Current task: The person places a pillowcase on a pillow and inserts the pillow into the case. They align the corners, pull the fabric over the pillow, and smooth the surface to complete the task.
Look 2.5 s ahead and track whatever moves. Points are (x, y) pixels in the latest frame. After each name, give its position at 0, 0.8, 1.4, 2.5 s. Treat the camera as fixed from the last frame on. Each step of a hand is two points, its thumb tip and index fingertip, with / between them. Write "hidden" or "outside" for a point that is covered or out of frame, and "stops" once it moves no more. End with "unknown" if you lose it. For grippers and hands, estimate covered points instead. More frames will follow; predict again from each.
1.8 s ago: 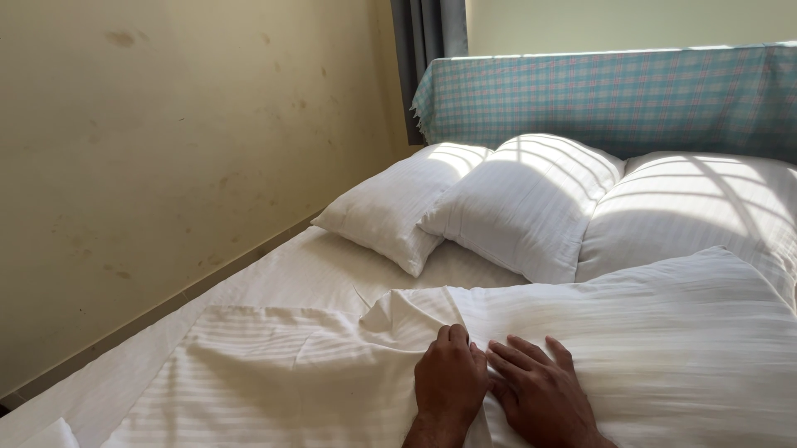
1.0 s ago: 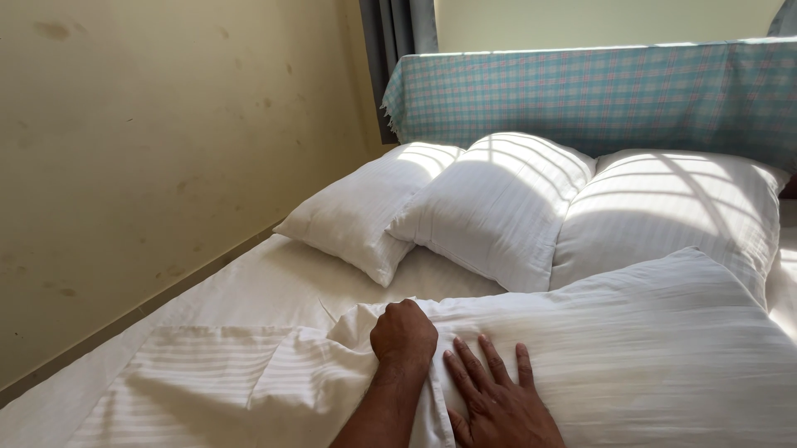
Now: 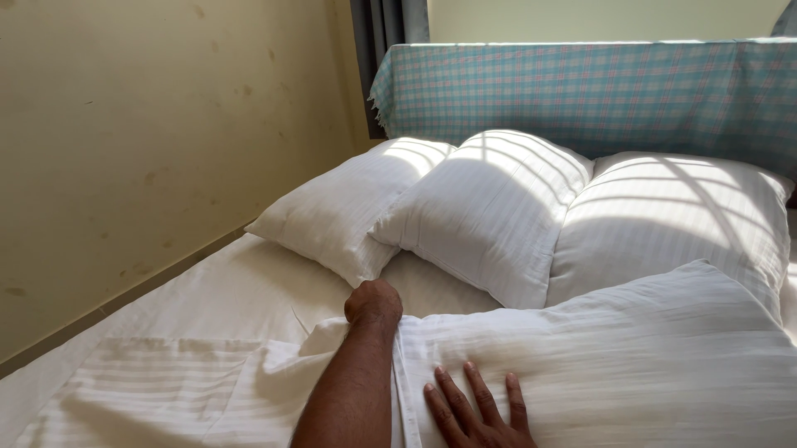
white pillow: (604, 371) (610, 375) (622, 396) (660, 437)
white striped pillowcase: (237, 396) (276, 388) (267, 414) (244, 440)
left hand: (389, 301)/(380, 307) (456, 324)/(450, 314) (452, 346)/(438, 329) (459, 429)/(446, 416)
right hand: (431, 439)/(432, 383) (439, 439)/(434, 398) outside/(459, 399) outside/(462, 400)

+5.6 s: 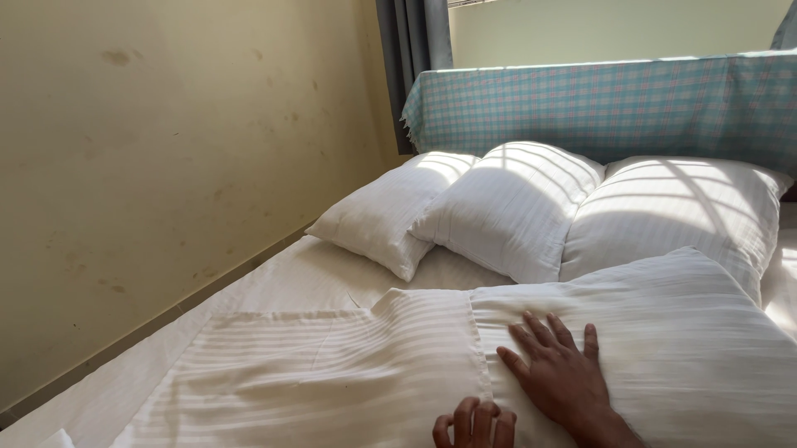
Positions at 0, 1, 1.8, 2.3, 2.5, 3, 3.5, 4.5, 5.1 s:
white pillow: (616, 361) (598, 364) (593, 351) (594, 320) (588, 316) (581, 318) (586, 331) (576, 352) (560, 352)
white striped pillowcase: hidden (342, 343) (320, 366) (324, 337) (322, 332) (313, 331) (321, 332) (329, 344) (354, 350)
right hand: (507, 363)/(509, 319) (592, 293)/(593, 275) (504, 325)/(510, 298) (506, 314)/(515, 294) (504, 313)/(511, 294) (501, 312)/(506, 289) (505, 313)/(508, 293) (620, 280)/(615, 265) (637, 308)/(616, 267)

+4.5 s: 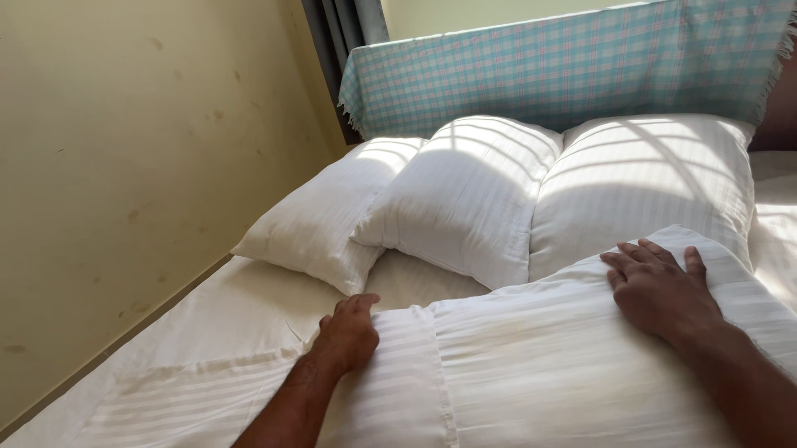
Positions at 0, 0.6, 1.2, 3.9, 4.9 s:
white pillow: (573, 367) (552, 361) (557, 366) (403, 384) (379, 356)
white striped pillowcase: (274, 398) (315, 389) (304, 397) outside (217, 419)
left hand: (363, 326)/(376, 296) (346, 355)/(356, 327) (322, 344)/(336, 330) outside (111, 366)/(91, 350)
right hand: (613, 272)/(605, 253) (632, 298)/(603, 251) (674, 311)/(660, 259) outside outside

